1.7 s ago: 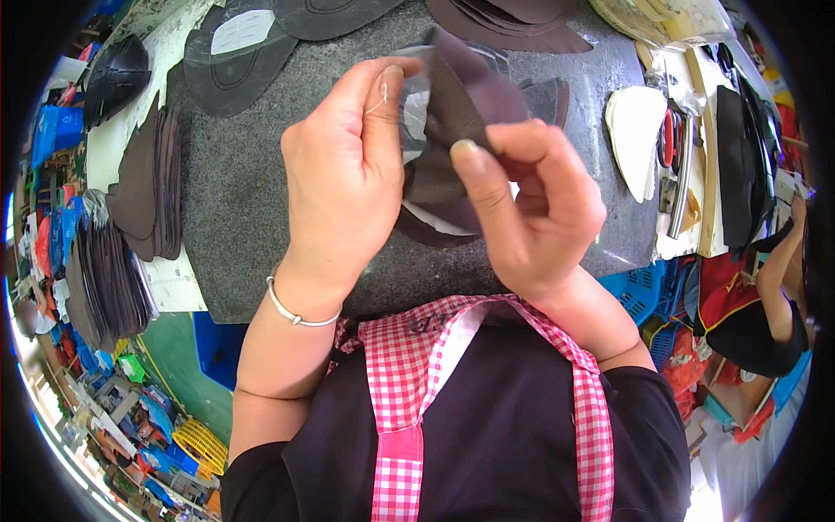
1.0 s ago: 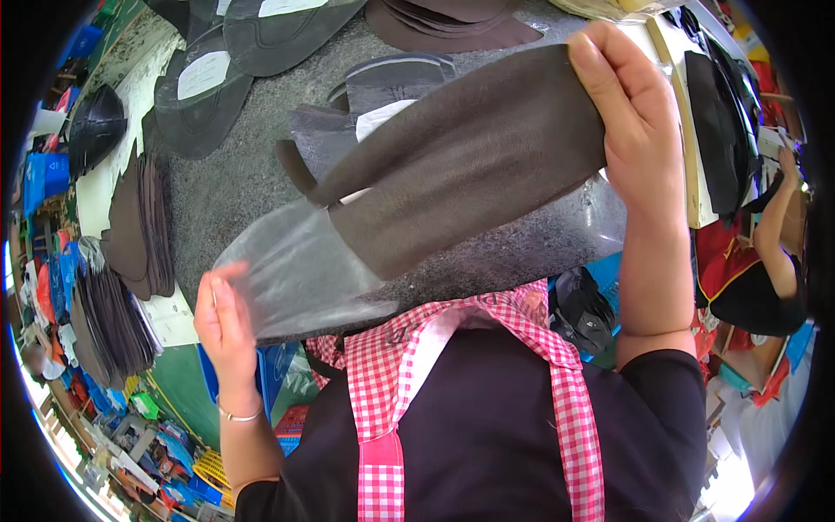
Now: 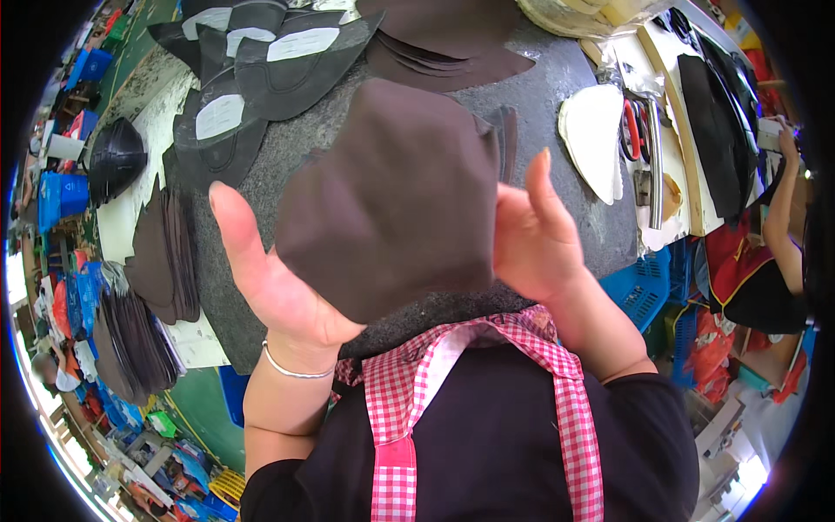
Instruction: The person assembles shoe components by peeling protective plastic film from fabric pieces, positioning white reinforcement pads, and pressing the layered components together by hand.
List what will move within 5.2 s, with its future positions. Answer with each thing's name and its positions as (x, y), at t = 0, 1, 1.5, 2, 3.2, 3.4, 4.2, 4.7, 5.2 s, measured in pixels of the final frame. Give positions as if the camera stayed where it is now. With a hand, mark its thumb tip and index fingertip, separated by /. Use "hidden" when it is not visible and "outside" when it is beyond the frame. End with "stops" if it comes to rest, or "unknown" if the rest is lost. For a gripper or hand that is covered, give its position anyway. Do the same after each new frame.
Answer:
brown fabric piece: (389, 202) (409, 205) (412, 220) (405, 211) (395, 195) (493, 128) stops
black shoe upper with white patch: (303, 65) (303, 65) (303, 65) (303, 65) (303, 65) (262, 20) (379, 172) stops
white half-moon reinforcement pad: (592, 136) (592, 136) (592, 136) (592, 136) (592, 136) (592, 136) (592, 136) (592, 119) (600, 134)
left hand: (216, 193)/(373, 136) (290, 220)/(276, 208) (322, 202)/(317, 206) (330, 181)/(329, 185) (277, 115)/(290, 80) (233, 67)/(224, 40) (534, 187)/(552, 151) (535, 179)/(561, 146) (550, 191)/(572, 151)
right hand: (555, 152)/(462, 190) (519, 214)/(550, 191) (487, 159)/(485, 163) (480, 148)/(483, 155) (464, 203)/(451, 175) (572, 163)/(593, 128) (582, 159)/(589, 149) (575, 163)/(583, 162) (644, 144)/(643, 143)

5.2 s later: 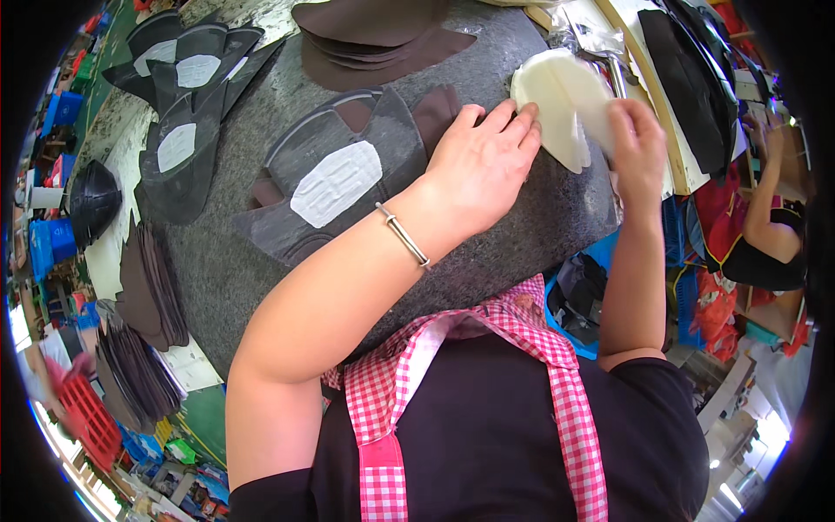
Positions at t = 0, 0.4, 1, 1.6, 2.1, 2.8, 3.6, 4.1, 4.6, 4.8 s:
white half-moon reinforcement pad: (564, 102) (544, 53) (383, 126) (370, 158) (320, 144) (338, 151) (316, 156) (321, 161) (260, 210) (405, 158)
white half-moon reinforcement pad: hidden hidden hidden (552, 89) (537, 100) stops
left hand: (518, 169)/(536, 123) (542, 165)/(537, 131) (438, 178)/(445, 170) (365, 205)/(369, 202) (418, 210)/(416, 188) (395, 200)/(398, 201) (404, 216)/(400, 201) (407, 221)/(401, 214) (283, 278)/(279, 262) (400, 281)/(382, 236)
right hand: (616, 107)/(615, 106) (612, 113)/(617, 87) (470, 175)/(451, 140) (594, 92)/(597, 83) (427, 196)/(418, 165) (435, 201)/(427, 187) (440, 203)/(429, 190) (436, 217)/(427, 196) (511, 145)/(526, 84) (468, 169)/(460, 142)

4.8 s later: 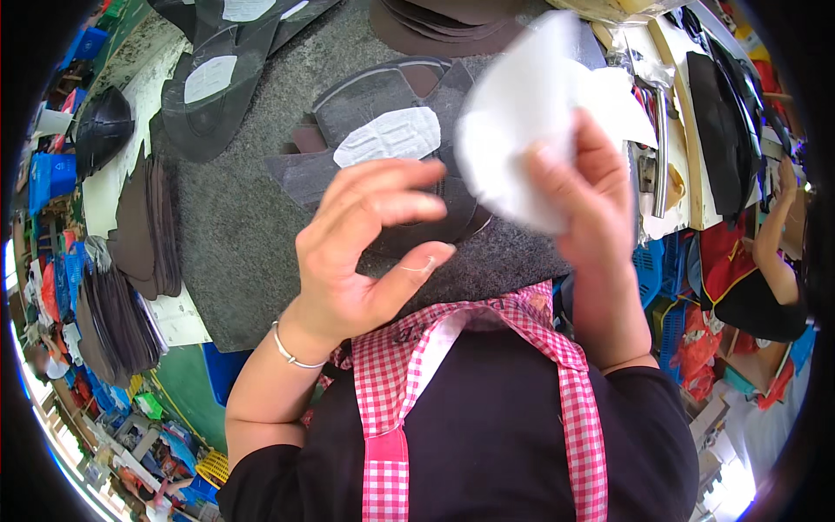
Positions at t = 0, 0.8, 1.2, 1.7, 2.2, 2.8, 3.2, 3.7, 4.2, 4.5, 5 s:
white half-moon reinforcement pad: (522, 124) (423, 196) (438, 200) (421, 219) stops
brown fabric piece: hidden hidden hidden (439, 2) (433, 85) (415, 110) (399, 139) (426, 150) (393, 108) (400, 159) (427, 165)
clear plastic film: hidden hidden hidden hidden hidden hidden hidden (385, 123) (360, 101) (319, 180) (361, 176)
left hand: (441, 256)/(436, 205) (385, 204)/(385, 198) (379, 212)/(421, 179) (412, 189)/(431, 160) (409, 161)/(417, 161) (384, 190)/(387, 200) (358, 198)/(354, 207) (353, 204)/(357, 215) (341, 178)/(315, 112) (282, 158)/(294, 125) (309, 152)/(357, 146)
right hand: (539, 156)/(530, 130) (473, 168)/(468, 121) (468, 144)/(489, 117) (476, 15)/(473, 2) (445, 173)/(418, 141) (430, 160)/(434, 147) (424, 136)/(421, 126) (404, 155)/(407, 146) (364, 150)/(378, 145) (409, 146)/(416, 134) (457, 101)/(433, 118)

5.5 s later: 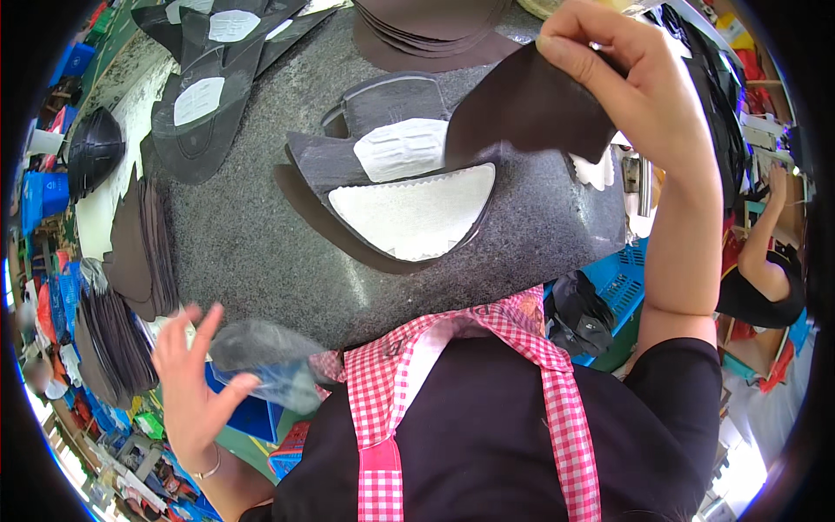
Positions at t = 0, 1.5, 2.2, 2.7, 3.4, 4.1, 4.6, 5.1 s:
black shoe upper with white patch: (198, 117) (198, 117) (198, 117) (198, 117) (205, 97) (418, 136) stops
white half-moon reinforcement pad: (590, 106) (590, 106) (590, 106) (590, 106) (580, 105) (544, 145) (496, 172) (446, 199)
brown fabric piece: (528, 111) (431, 219) (415, 179) (440, 169) (332, 153) stops
left hand: (257, 376)/(223, 313) (315, 222)/(306, 201) (333, 156)/(328, 165) (413, 231)/(441, 171) (197, 145)/(193, 118) (489, 265)/(475, 186) (463, 223)/(461, 193) (402, 201)/(403, 192)
right hand: (559, 50)/(563, 52) (527, 195)/(537, 180) (485, 133)/(491, 138) (505, 127)/(528, 108) (584, 123)/(614, 114) (548, 158)/(551, 119) (616, 103)/(597, 92) (487, 168)/(500, 125)

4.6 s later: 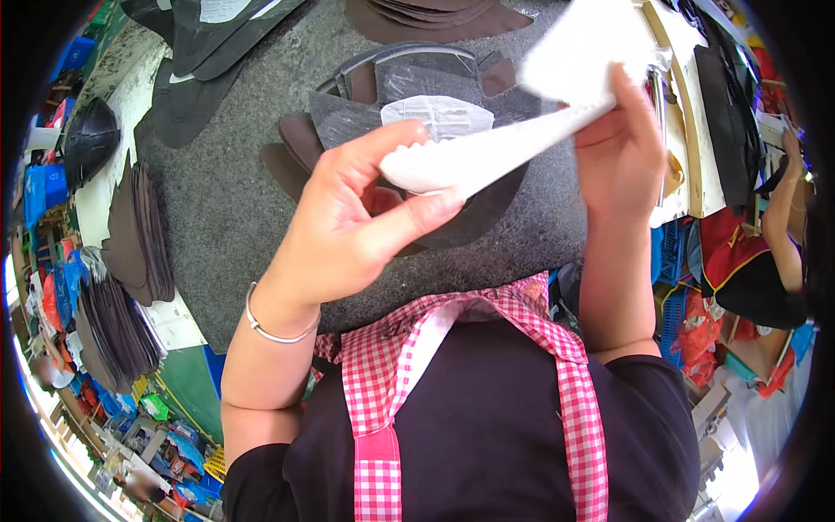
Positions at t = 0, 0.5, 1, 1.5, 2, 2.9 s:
white half-moon reinforcement pad: (485, 151) (433, 181) (427, 195) (446, 183) (431, 195) (431, 195)
brown fabric piece: hidden hidden hidden outside outside (397, 89)
left hand: (449, 208)/(447, 175) (386, 185)/(388, 175) (384, 209)/(376, 201) (378, 217)/(438, 202) (397, 154)/(406, 124) (386, 186)/(389, 193)
right hand: (621, 76)/(599, 64) (479, 147)/(493, 100) (465, 163)/(473, 111) (456, 33)/(476, 22) (445, 39)/(432, 26) (420, 166)/(425, 159)

